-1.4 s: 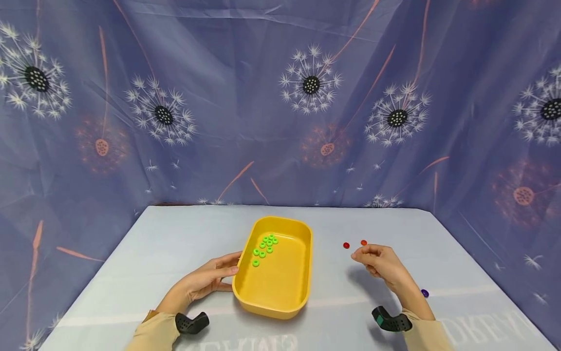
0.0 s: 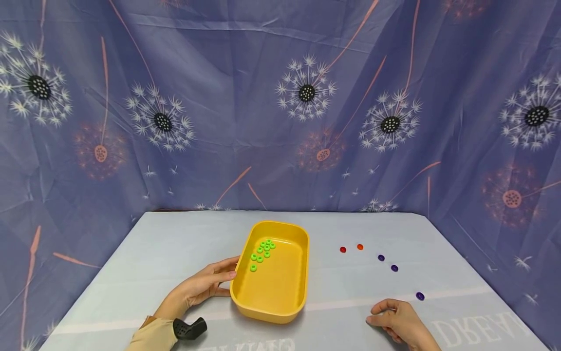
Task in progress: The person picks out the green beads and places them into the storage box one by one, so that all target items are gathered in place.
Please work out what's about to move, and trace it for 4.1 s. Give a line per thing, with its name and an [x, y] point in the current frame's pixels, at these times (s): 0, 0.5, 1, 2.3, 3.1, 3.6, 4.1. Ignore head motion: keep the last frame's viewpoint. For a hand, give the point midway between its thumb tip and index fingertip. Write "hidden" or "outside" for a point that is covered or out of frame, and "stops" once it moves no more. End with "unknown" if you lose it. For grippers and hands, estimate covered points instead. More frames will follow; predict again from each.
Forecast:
right hand: [372, 323] [374, 324] [372, 321] [268, 240] [268, 260] [267, 262] unknown

